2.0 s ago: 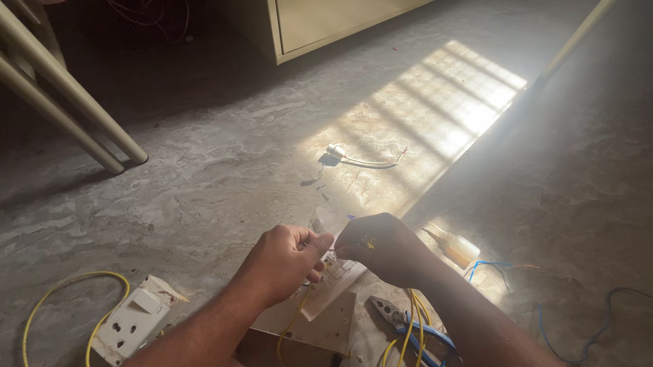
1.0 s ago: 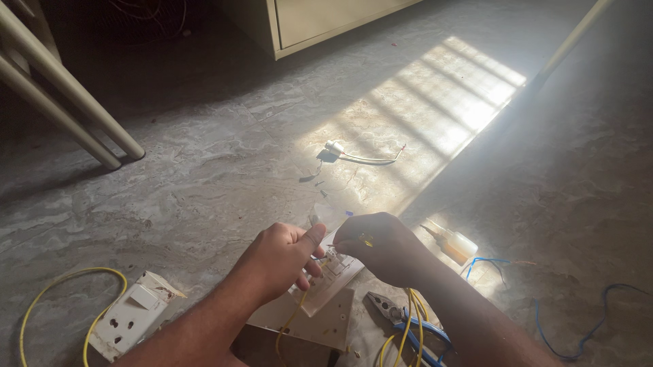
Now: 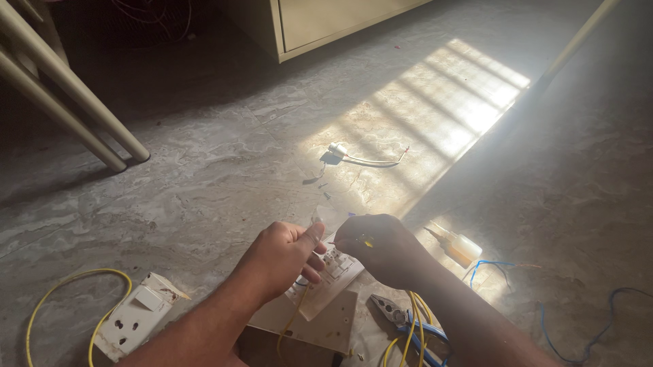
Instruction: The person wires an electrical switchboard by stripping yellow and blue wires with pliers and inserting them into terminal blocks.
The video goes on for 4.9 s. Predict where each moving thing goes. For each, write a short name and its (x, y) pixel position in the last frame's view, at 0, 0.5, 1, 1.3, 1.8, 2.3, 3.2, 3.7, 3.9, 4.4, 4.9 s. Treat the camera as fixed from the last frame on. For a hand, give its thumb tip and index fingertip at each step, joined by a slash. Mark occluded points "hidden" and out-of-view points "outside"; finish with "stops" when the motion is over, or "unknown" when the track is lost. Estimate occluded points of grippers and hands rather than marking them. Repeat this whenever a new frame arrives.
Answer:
white switchboard plate with terminals: (330, 277) (330, 277) (331, 272) (335, 304) (370, 289) (410, 308) (413, 324) (407, 319) (401, 302) (406, 298) (408, 305)
yellow wire: (417, 311) (419, 310) (422, 311) (433, 339) (402, 353) (480, 363) hidden hidden (459, 348) outside (420, 358)
yellow tester screwdriver with metal cap: (367, 243) (365, 247) (375, 245) (375, 274) (465, 320) hidden hidden hidden (488, 347) hidden hidden
left hand: (320, 228)/(320, 256) (331, 250)/(327, 253) (318, 249)/(305, 229) (344, 281)/(331, 274) (362, 267)/(367, 270) (383, 290)/(394, 289) (397, 321)/(405, 312) (391, 311)/(396, 299) (387, 303)/(394, 286) (392, 305)/(394, 277) (397, 306)/(390, 280)
right hand: (342, 246)/(340, 244) (340, 253)/(341, 249) (353, 251)/(352, 249) (355, 280)/(347, 279) (409, 314)/(404, 310) (432, 365)/(422, 352) outside outside/(414, 357) outside/(420, 330) outside/(412, 338) outside/(431, 350)

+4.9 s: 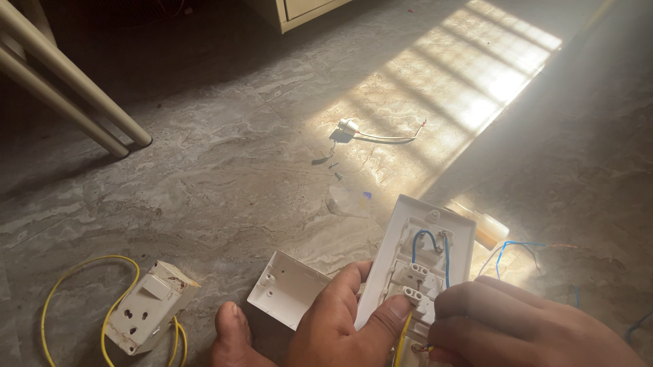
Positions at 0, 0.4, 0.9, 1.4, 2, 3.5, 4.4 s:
white switchboard plate with terminals: (417, 294) (417, 294) (421, 282) (415, 290) (401, 287) (428, 280) (366, 270)
yellow wire: (431, 349) (440, 342) (452, 334) (430, 345) hidden (440, 337) (417, 327)
yellow tester screwdriver with metal cap: hidden hidden (526, 360) hidden hidden hidden (423, 266)
left hand: (405, 294)/(398, 266) (400, 298)/(392, 266) (407, 288)/(405, 258) (402, 290)/(400, 258) (393, 286)/(388, 259) (409, 331)/(405, 251) (365, 275)/(370, 224)
right hand: (446, 360)/(442, 340) (449, 345)/(434, 325) (469, 352)/(451, 329) (447, 356)/(446, 337) (422, 344)/(420, 321) (468, 352)/(467, 326) (385, 269)/(390, 264)

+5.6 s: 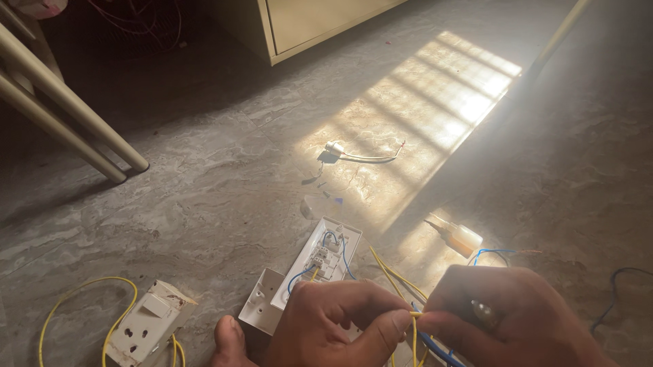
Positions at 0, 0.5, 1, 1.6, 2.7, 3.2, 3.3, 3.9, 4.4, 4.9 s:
yellow wire: (415, 316) (421, 328) (407, 316) (417, 319) (402, 333) (406, 307) (407, 335) (402, 312) (408, 311) (419, 356)
yellow tester screwdriver with metal cap: (484, 313) (493, 347) (517, 279) (480, 317) (464, 336) (466, 320) (460, 320) (465, 329) (451, 323) (458, 315)
left hand: (406, 321)/(407, 320) (372, 319)/(366, 293) (395, 309)/(398, 323) (397, 324)/(396, 313) (383, 333)/(371, 346) (401, 310)/(389, 314) (389, 295)/(383, 300) (396, 311)/(397, 317) (395, 312)/(403, 311) (406, 298)/(398, 308)
right hand: (427, 326)/(443, 321) (444, 344)/(447, 330) (439, 349)/(426, 307) (431, 322)/(432, 325) (421, 338)/(425, 341) (412, 314)/(425, 326) (408, 309)/(415, 309) (407, 320)/(411, 316) (419, 305)/(411, 316) (411, 314)/(412, 294)

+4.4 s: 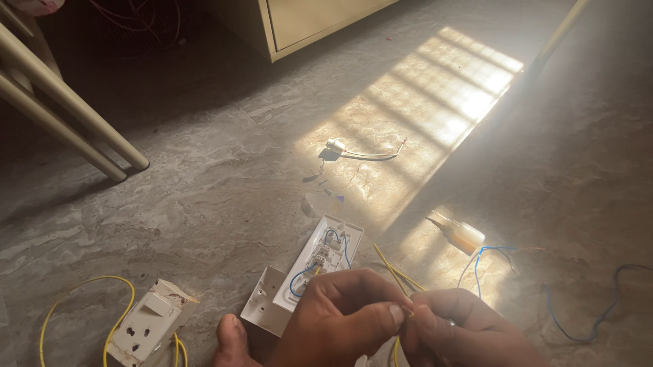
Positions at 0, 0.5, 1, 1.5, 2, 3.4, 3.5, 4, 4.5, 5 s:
yellow wire: (406, 311) (416, 356) (415, 346) (415, 312) (398, 337) (415, 330) (414, 325) (416, 332) (412, 334) (401, 288)
yellow tester screwdriver with metal cap: (450, 323) (456, 315) (463, 307) (463, 316) (444, 295) (460, 299) (466, 306) (471, 327) (453, 291) (432, 288)
left hand: (393, 312)/(401, 312) (404, 299)/(396, 308) (405, 301)/(402, 311) (397, 308)/(385, 316) (389, 285)/(383, 303) (402, 312)/(409, 295) (399, 306)/(407, 290) (403, 301)/(390, 309) (395, 310)/(384, 312) (390, 290)/(387, 291)
right hand: (417, 305)/(409, 316) (409, 314)/(410, 294) (418, 301)/(420, 296) (412, 320)/(402, 292) (405, 289)/(399, 285) (424, 304)/(422, 319) (421, 309)/(427, 304) (432, 330)/(430, 289) (419, 311)/(415, 319) (414, 287)/(406, 292)

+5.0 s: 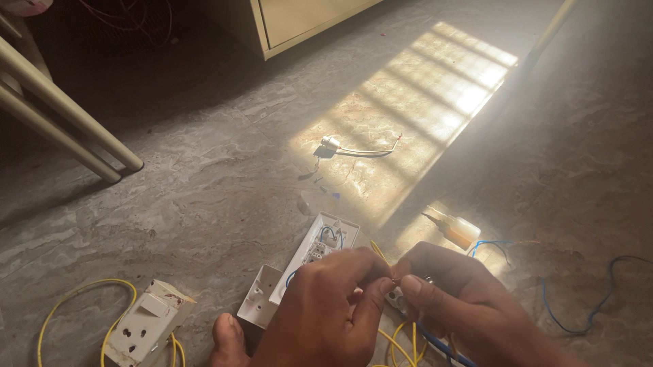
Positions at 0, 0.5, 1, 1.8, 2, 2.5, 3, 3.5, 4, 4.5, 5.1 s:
white switchboard plate with terminals: (318, 251) (318, 251) (318, 251) (318, 251) (318, 251) (318, 251) (318, 251) (318, 251) (318, 251) (344, 258) (339, 289)
yellow wire: (398, 281) (406, 341) (438, 334) (453, 364) (418, 342) (398, 278) (481, 318) (408, 279) (467, 320) (455, 328) (420, 344)
yellow tester screwdriver with metal cap: (428, 281) (438, 292) (452, 280) (417, 259) (418, 264) (453, 277) (482, 269) (456, 282) (459, 266) (448, 267) (374, 257)
left hand: (388, 284)/(384, 284) (383, 296)/(369, 299) (317, 253)/(320, 250) (367, 259)/(362, 265) (368, 259)/(359, 265) (338, 246)/(336, 249) (366, 256)/(366, 253) (396, 284)/(394, 286) (384, 302)/(375, 271) (324, 250)/(314, 255) (341, 254)/(346, 268)
right hand: (411, 281)/(403, 286) (400, 286)/(394, 290) (413, 280)/(410, 290) (379, 257)/(372, 267) (375, 260)/(373, 269) (409, 272)/(402, 276) (444, 260)/(434, 261) (418, 272)/(410, 284) (425, 262)/(424, 271) (416, 265)/(409, 275) (354, 268)/(344, 261)

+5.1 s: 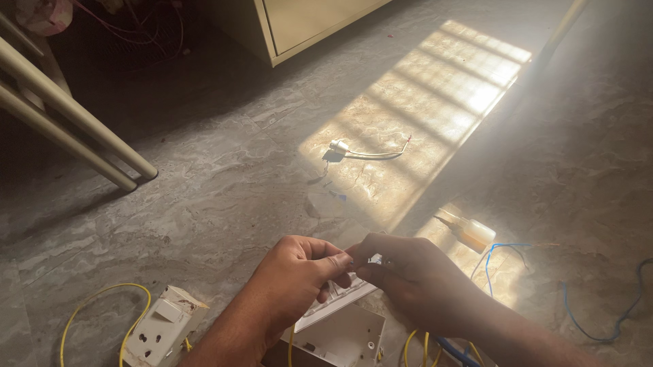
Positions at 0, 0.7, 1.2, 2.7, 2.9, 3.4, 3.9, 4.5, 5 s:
white switchboard plate with terminals: (337, 296) (335, 291) (346, 300) (363, 295) (365, 301) (352, 263) (376, 298) (366, 268) (387, 309)
yellow wire: (428, 349) (450, 337) (469, 343) (474, 355) (448, 335) (409, 349) (454, 343) (472, 358) (459, 339)
yellow tester screwdriver with metal cap: (380, 260) (400, 261) (403, 271) (404, 269) (403, 269) (399, 279) (404, 268) (410, 275) (407, 266)
left hand: (346, 257)/(352, 271) (331, 252)/(326, 237) (366, 282)/(362, 282) (361, 279)/(361, 273) (360, 284)/(355, 282) (363, 276)/(365, 291) (364, 280)/(363, 284) (362, 268)/(367, 286) (370, 283)/(364, 288)
right hand: (359, 272)/(350, 264) (373, 269)/(371, 273) (376, 283)/(374, 284) (372, 272)/(371, 269) (369, 275)/(372, 294) (376, 278)/(377, 271) (374, 276)/(374, 285) (383, 278)/(380, 274) (376, 275)/(376, 287)

